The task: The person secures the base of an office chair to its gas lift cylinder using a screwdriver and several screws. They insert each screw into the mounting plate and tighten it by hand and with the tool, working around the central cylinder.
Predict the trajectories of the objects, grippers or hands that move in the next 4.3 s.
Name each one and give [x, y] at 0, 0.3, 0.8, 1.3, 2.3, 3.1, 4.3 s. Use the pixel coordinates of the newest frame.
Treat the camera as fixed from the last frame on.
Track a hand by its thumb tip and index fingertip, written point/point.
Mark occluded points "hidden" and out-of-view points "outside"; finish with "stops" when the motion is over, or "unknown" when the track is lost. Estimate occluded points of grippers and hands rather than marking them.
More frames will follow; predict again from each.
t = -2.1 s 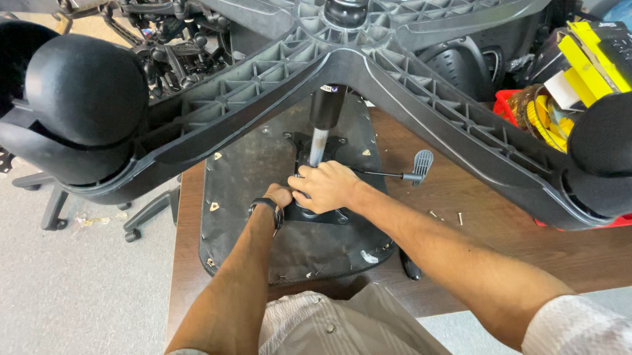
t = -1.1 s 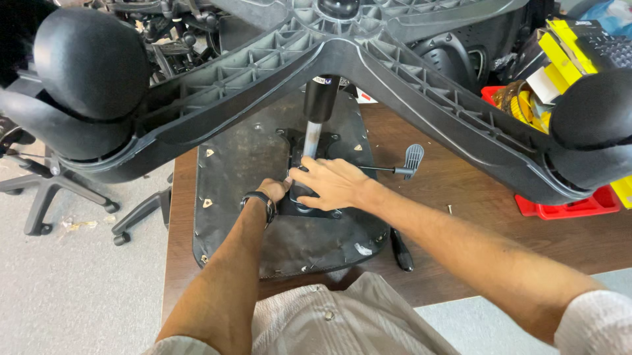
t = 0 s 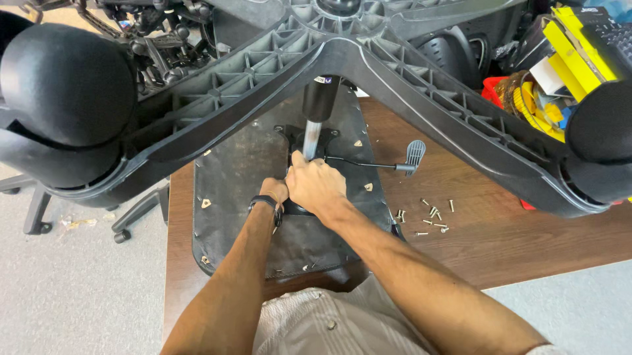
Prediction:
black wheeled chair base with gas cylinder and mounting plate: [322, 91] [321, 87] [324, 88] [321, 91] [325, 87] [314, 86] [318, 77]
black tension knob: [304, 189] [306, 189] [308, 190] [302, 185] [325, 179] stops
left hand: [290, 177]/[287, 189] [289, 174]/[285, 184] [292, 175]/[283, 188] [290, 177]/[285, 188] [294, 177]/[288, 188] [289, 183]/[280, 183] [278, 218]/[271, 199]
right hand: [290, 169]/[301, 166] [287, 179]/[304, 166] [296, 195]/[300, 175] [290, 185]/[297, 172] [305, 117]/[319, 110] [301, 117]/[312, 103] [302, 115]/[311, 93]

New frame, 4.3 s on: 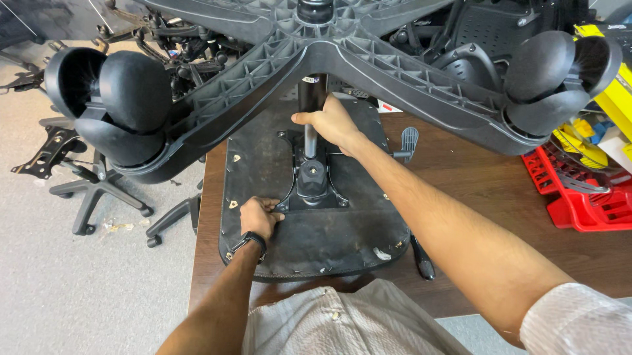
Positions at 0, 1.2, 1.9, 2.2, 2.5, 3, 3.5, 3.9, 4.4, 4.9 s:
right hand: [295, 119]/[306, 101] [292, 116]/[306, 108] [292, 116]/[303, 108] [292, 117]/[303, 106] [291, 118]/[304, 108] [292, 116]/[304, 105] [294, 116]/[314, 101] [313, 189]/[323, 170] [326, 213]/[325, 188] [330, 213]/[327, 187]

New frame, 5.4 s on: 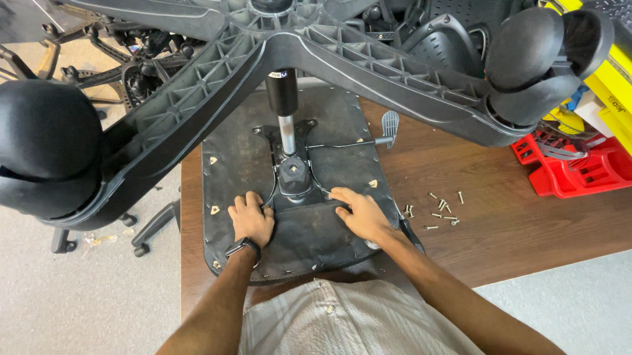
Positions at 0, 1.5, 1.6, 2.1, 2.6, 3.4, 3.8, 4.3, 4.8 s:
small silver screw: hidden hidden hidden hidden hidden [435, 206] [439, 215] [430, 219] [336, 201]
left hand: [267, 209]/[259, 200] [268, 204]/[258, 198] [268, 204]/[258, 198] [268, 204]/[258, 196] [269, 204]/[259, 197] [267, 204]/[258, 197] [267, 203]/[258, 197] [268, 204]/[258, 198] [319, 202]/[311, 211]
right hand: [338, 210]/[333, 190] [439, 222]/[459, 217] [439, 223]/[456, 212] [452, 218]/[455, 205] [441, 204]/[449, 205] [437, 206]/[442, 205] [436, 215]/[440, 209] [430, 222]/[430, 215] [340, 202]/[338, 200]

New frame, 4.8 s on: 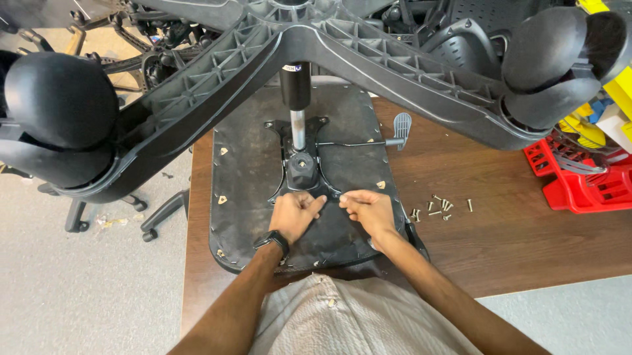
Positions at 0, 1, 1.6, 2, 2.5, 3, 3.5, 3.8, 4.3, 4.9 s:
black-handled screwdriver: [413, 236] [413, 236] [412, 232] [418, 229] [396, 203] [381, 198] [382, 200] [385, 192] [366, 164] [356, 162]
left hand: [324, 200]/[315, 209] [328, 185]/[332, 186] [329, 200]/[329, 192] [333, 198]/[332, 187] [332, 192]/[331, 182] [330, 196]/[333, 186] [330, 196]/[336, 187] [337, 198]/[337, 188] stops
right hand: [344, 201]/[342, 199] [348, 203]/[345, 203] [407, 243]/[419, 232] [416, 240]/[429, 233] [395, 209]/[403, 203] [381, 201]/[387, 194] [380, 202]/[386, 195] [385, 197]/[388, 186] [359, 165]/[377, 147] [350, 164]/[364, 146]

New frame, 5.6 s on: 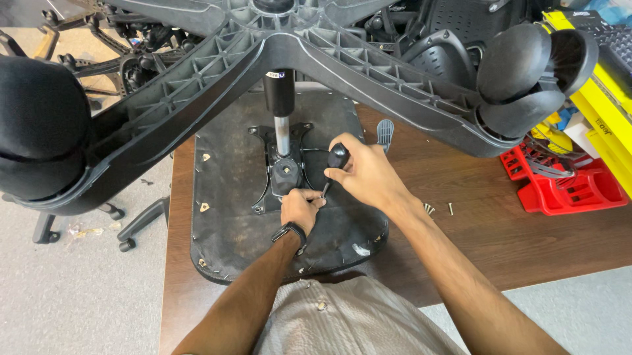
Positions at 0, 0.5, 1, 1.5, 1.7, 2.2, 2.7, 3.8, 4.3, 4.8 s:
black-handled screwdriver: [335, 165] [325, 163] [321, 165] [326, 168] [331, 167] [325, 162] stops
right hand: [327, 173]/[334, 154] [319, 170]/[324, 149] [315, 175]/[319, 157] [315, 177]/[320, 153] [314, 170]/[331, 167] [314, 166]/[321, 163] [311, 167]/[326, 155] [318, 177]/[326, 156] [312, 173]/[324, 153] [314, 171]/[335, 159]

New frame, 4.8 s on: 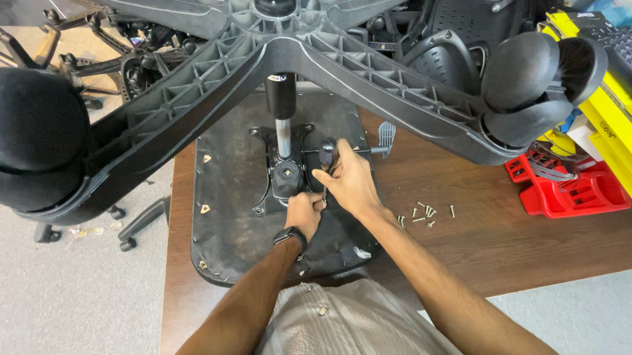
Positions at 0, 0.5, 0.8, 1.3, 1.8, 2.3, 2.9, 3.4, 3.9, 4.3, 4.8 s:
black-handled screwdriver: [328, 162] [321, 165] [321, 169] [319, 172] [323, 170] [321, 171] [327, 168] [323, 173] [328, 172] stops
right hand: [315, 172]/[336, 161] [312, 177]/[322, 160] [312, 178]/[327, 171] [311, 186]/[325, 176] [313, 182]/[329, 175] [310, 186]/[325, 177] [313, 184]/[328, 174] [308, 187]/[322, 178] [310, 185]/[327, 176] [317, 183]/[321, 178] [318, 181]/[320, 170]

